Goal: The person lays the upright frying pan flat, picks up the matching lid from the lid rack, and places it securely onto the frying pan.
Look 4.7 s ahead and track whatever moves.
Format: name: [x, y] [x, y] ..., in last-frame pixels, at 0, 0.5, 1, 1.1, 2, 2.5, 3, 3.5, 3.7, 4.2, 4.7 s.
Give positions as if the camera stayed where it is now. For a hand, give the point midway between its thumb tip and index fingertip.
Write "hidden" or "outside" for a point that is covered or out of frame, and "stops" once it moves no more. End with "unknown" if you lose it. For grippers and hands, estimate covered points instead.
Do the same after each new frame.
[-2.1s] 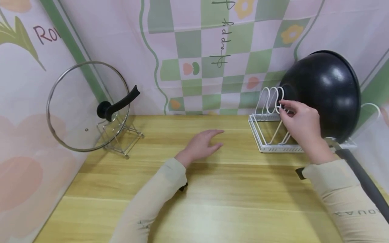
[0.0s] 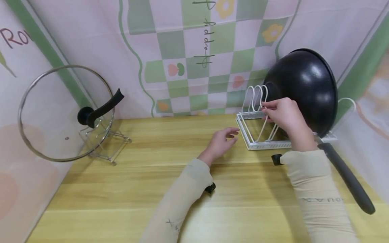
black frying pan: [303, 97] [303, 97] [303, 97] [303, 97] [303, 97] [303, 96] [300, 96] [297, 99] [296, 99] stops
left hand: [246, 134] [251, 135] [262, 137] [263, 137] [265, 142] [265, 142] [261, 140] [258, 139] [257, 139] [255, 138] [254, 138]
right hand: [270, 108] [269, 108] [270, 108] [270, 108] [268, 108] [269, 107] [265, 107] [261, 108] [261, 107] [258, 106] [256, 106]

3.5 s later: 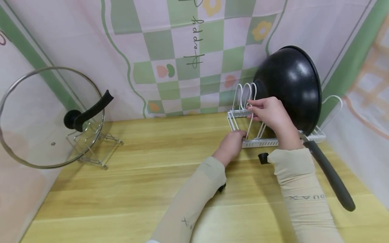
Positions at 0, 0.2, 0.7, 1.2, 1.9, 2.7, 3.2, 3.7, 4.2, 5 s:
white wire pan rack: [273, 128] [273, 128] [272, 127] [271, 127] [270, 127] [268, 126] [267, 126] stops
black frying pan: [290, 95] [289, 95] [287, 94] [286, 94] [283, 95] [281, 94] [279, 94] [277, 94] [275, 94] [271, 94]
left hand: [253, 138] [252, 138] [251, 138] [249, 138] [247, 137] [244, 137] [243, 136] [242, 136] [240, 136] [236, 134]
right hand: [255, 106] [254, 105] [251, 104] [250, 104] [247, 103] [245, 103] [243, 102] [241, 102] [240, 102] [236, 100]

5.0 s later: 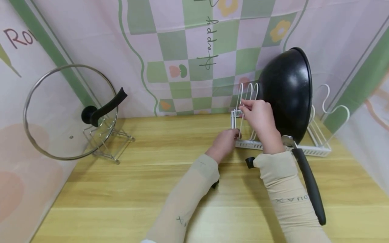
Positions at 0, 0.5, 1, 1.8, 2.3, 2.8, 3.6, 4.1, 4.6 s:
white wire pan rack: [277, 131] [276, 131] [275, 131] [273, 131] [273, 131] [271, 130] [270, 131] [269, 131] [267, 131]
black frying pan: [286, 99] [283, 98] [282, 98] [278, 98] [278, 98] [275, 98] [274, 99] [271, 100] [269, 100]
left hand: [247, 138] [244, 137] [243, 136] [240, 135] [239, 135] [237, 134] [237, 134] [235, 134] [233, 134]
right hand: [248, 103] [246, 102] [245, 101] [242, 100] [241, 100] [240, 99] [238, 99] [236, 99] [234, 99]

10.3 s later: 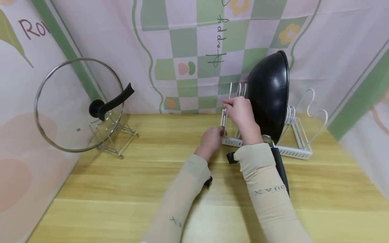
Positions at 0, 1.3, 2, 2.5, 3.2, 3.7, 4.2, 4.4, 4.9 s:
left hand: [232, 135] [234, 136] [235, 134] [235, 134] [239, 138] [247, 143] [255, 151] [255, 154] [258, 161]
right hand: [232, 103] [238, 108] [231, 114] [232, 113] [233, 127] [242, 134] [262, 139] [270, 141] [286, 141]

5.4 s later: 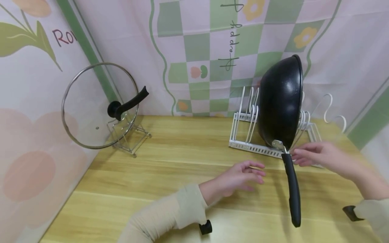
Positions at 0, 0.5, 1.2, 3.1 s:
left hand: [271, 173] [276, 180] [291, 192] [311, 198]
right hand: [305, 153] [297, 161] [291, 162] [288, 166]

